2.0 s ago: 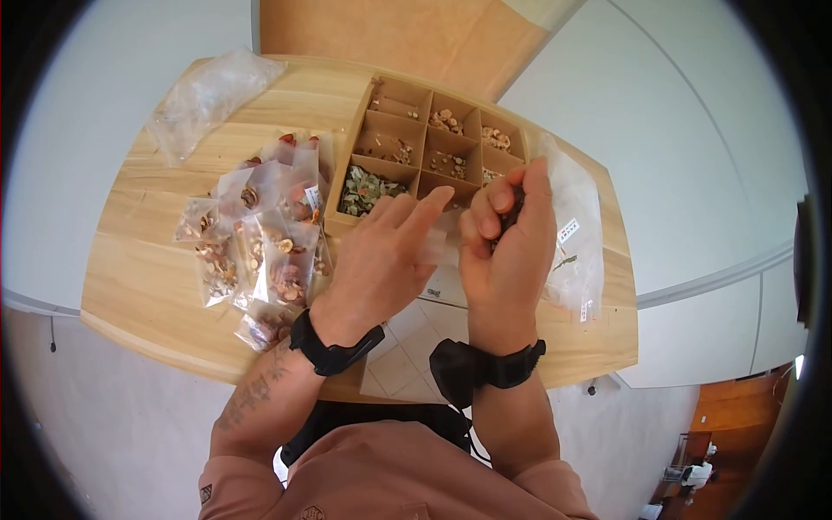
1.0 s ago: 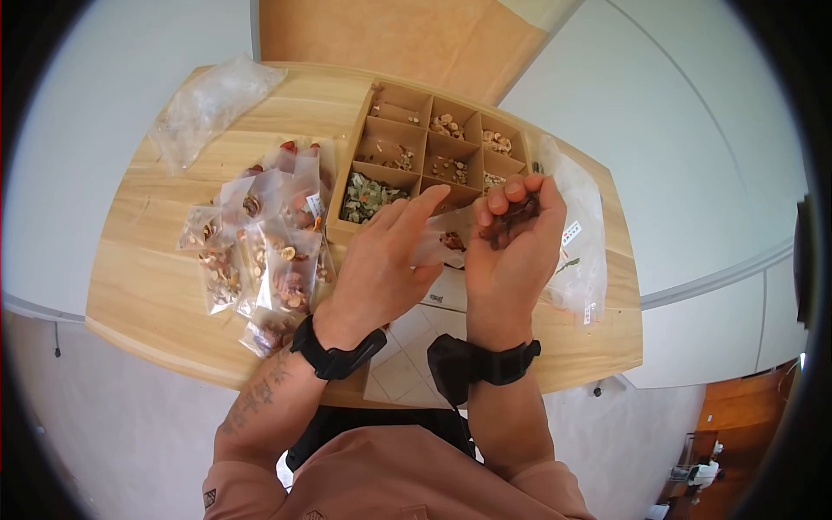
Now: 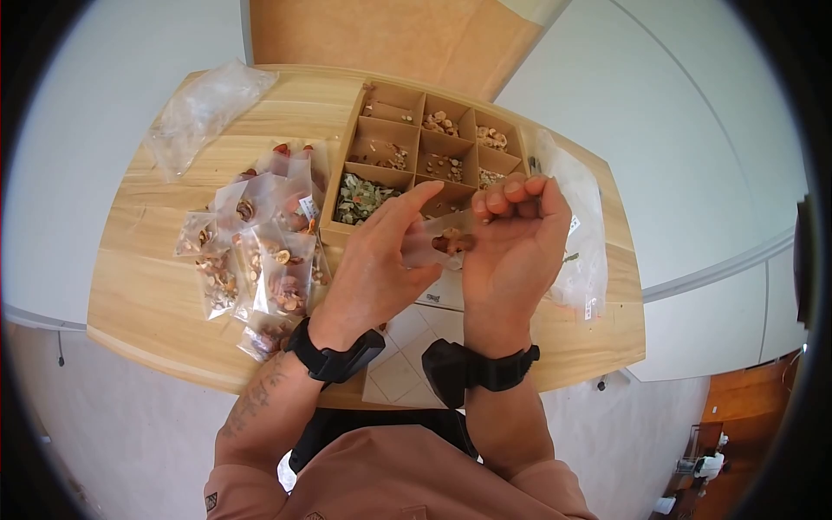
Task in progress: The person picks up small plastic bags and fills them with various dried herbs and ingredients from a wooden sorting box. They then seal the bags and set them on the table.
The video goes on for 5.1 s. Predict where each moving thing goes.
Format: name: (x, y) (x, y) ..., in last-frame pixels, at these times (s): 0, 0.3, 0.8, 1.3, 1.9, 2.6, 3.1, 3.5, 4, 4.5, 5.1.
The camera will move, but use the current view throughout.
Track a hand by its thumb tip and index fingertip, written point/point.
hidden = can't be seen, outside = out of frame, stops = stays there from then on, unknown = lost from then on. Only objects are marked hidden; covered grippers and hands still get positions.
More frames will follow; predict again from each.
small clear bag of mixed herbs: (438, 242) (436, 241) (438, 236) (435, 234) (434, 237) (439, 251) (441, 248) (443, 247) (443, 246) (441, 245) (417, 211)
pinch of small dried herb bits: hidden hidden hidden hidden hidden hidden hidden hidden hidden (367, 111) (426, 92)
left hand: (428, 263)/(436, 184) (432, 262)/(436, 182) (431, 259)/(428, 183) (432, 254)/(427, 185) (433, 255)/(432, 186) (428, 256)/(437, 183) (426, 262)/(438, 184) (431, 257)/(437, 182) (432, 257)/(438, 181) (430, 254)/(435, 180) (413, 240)/(395, 163)
right hand: (555, 186)/(530, 190) (553, 187)/(529, 185) (574, 195)/(545, 185) (548, 169)/(504, 154) (466, 224)/(469, 197) (406, 101)/(404, 105) (371, 120)/(368, 120) (365, 121)/(364, 125) (358, 106)/(356, 121) (360, 117)/(366, 121) (404, 67)/(412, 88)

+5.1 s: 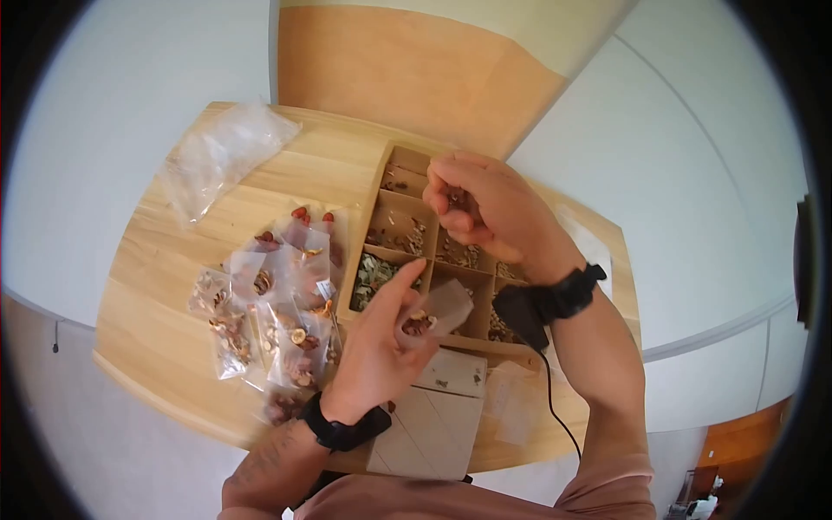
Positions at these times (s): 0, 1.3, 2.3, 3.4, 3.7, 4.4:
small clear bag of mixed herbs: (434, 313) (440, 331) (455, 347) stops
pinch of small dried herb bits: (458, 200) (437, 317) hidden hidden hidden hidden
left hand: (427, 339)/(417, 265) (442, 343)/(434, 277) (441, 362)/(460, 317) stops
right hand: (437, 168)/(443, 194) (494, 279)/(476, 320) (375, 233)/(375, 229) (367, 257)/(372, 245) (368, 258)/(374, 247) (368, 254)/(390, 244)

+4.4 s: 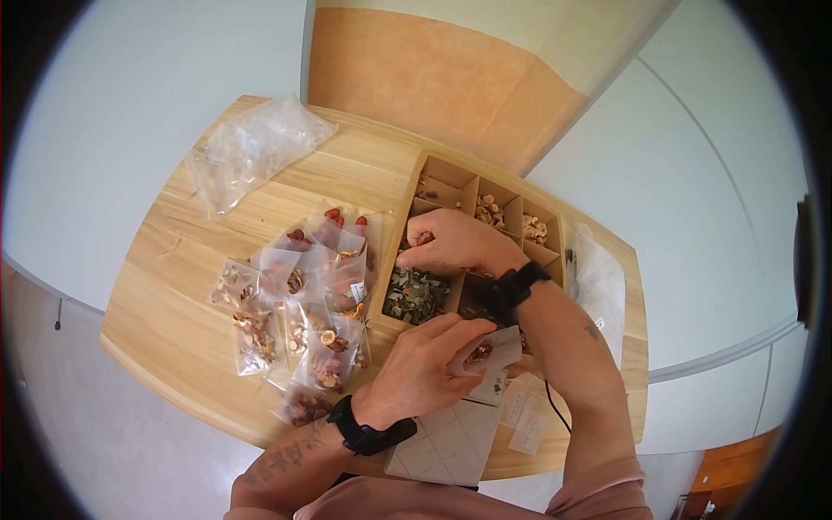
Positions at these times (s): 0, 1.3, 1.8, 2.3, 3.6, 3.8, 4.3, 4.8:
small clear bag of mixed herbs: (486, 351) (450, 309) (446, 310) (447, 309) (456, 310) (457, 310) (474, 313) (507, 331)
handful of dried root pieces: (424, 239) (508, 268) (501, 271) (504, 272) (468, 308) (467, 307) hidden hidden
left hand: (473, 366)/(491, 323) (444, 326)/(438, 266) (446, 328)/(440, 265) (443, 330)/(439, 265) (448, 328)/(444, 266) (447, 329)/(445, 266) (478, 357)/(472, 271) (481, 367)/(482, 292)
right hand: (403, 260)/(424, 252) (526, 209)/(505, 229) (526, 225)/(489, 242) (528, 230)/(497, 236) (533, 247)/(520, 231) (493, 290)/(496, 274) (498, 285)/(495, 282) (530, 290)/(524, 287)

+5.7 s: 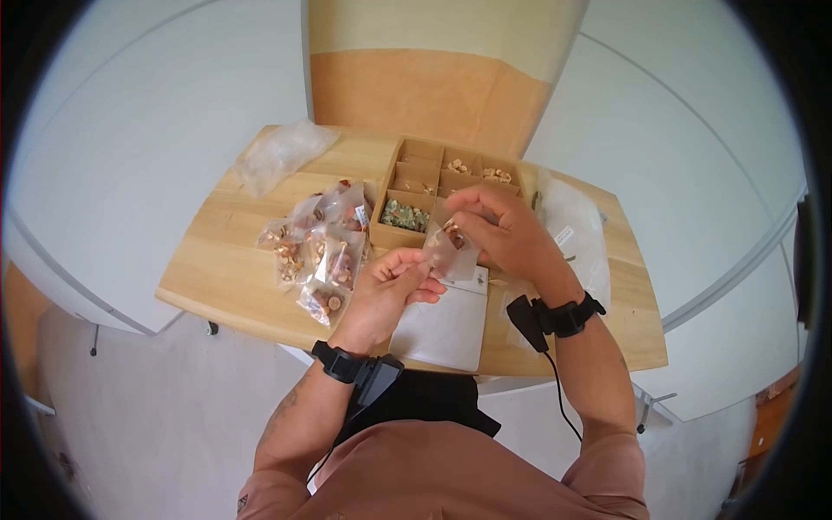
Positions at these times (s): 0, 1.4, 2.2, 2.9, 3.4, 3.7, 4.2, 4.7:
small clear bag of mixed herbs: (450, 246) (425, 313) (426, 305) (318, 239) (315, 243) (320, 241) (347, 235) (347, 235)
left hand: (425, 268)/(430, 256) (425, 348)/(425, 329) (429, 314)/(426, 285) (308, 218)/(308, 221) (311, 226)/(312, 231) (312, 226)/(314, 227) (297, 225)/(297, 220) (416, 369)/(436, 339)
right hand: (459, 218)/(453, 212) (433, 310)/(434, 299) (450, 290)/(448, 283) (477, 297)/(473, 290) (500, 312)/(494, 311) (499, 316)/(493, 317) (528, 326)/(525, 319) (532, 329)/(531, 320)

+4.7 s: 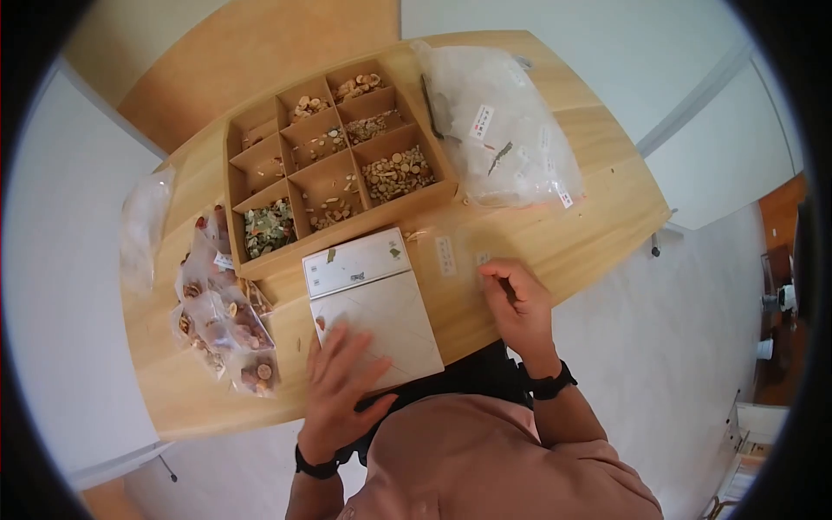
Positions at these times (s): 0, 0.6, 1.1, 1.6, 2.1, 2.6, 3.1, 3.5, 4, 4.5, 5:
empty small clear bag with white label: (486, 259) (485, 243) (494, 239) (441, 249) (401, 272) (381, 292) (372, 325) (363, 337) (348, 351) (360, 363) (367, 351)
left hand: (381, 396)/(378, 365) (390, 383)/(390, 356) (360, 345)/(340, 308) (419, 259)/(414, 252) (369, 277)/(369, 271) (359, 303)/(364, 309) (316, 314)/(314, 288) (344, 332)/(306, 275) (331, 341)/(280, 284) (345, 351)/(319, 299) (339, 348)/(339, 298)
right hand: (491, 280)/(485, 272) (473, 282)/(489, 241) (506, 250)/(495, 249) (469, 237)/(439, 251) (430, 266)/(416, 264) (407, 322)/(407, 267) (402, 315)/(399, 303) (380, 334)/(380, 320) (384, 339)/(380, 341) (371, 368)/(372, 360) (377, 351)/(368, 336)

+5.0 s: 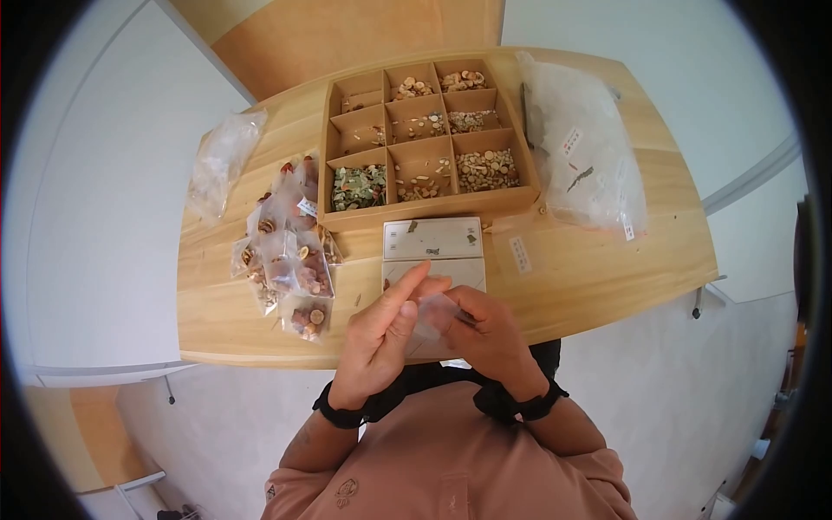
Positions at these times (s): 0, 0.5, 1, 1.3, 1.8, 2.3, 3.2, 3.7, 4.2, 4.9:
empty small clear bag with white label: (433, 316) (422, 313) (443, 337) (437, 320) (440, 327) (427, 317) (432, 285) (430, 286) (427, 295) (436, 310)
left hand: (413, 305)/(422, 262) (410, 302)/(404, 255) (427, 346)/(459, 291) (422, 338)/(442, 277) (430, 340)/(444, 276) (417, 338)/(431, 268) outside outside (407, 329)/(421, 265) (416, 322)/(448, 259)
right hand: (436, 321)/(432, 305) (430, 322)/(438, 321) (434, 335)/(439, 324) (440, 322)/(442, 310) (427, 333)/(438, 324) (433, 312)/(443, 283) (454, 292)/(454, 270) (453, 294)/(455, 272) (449, 302)/(450, 273) (429, 301)/(435, 282)

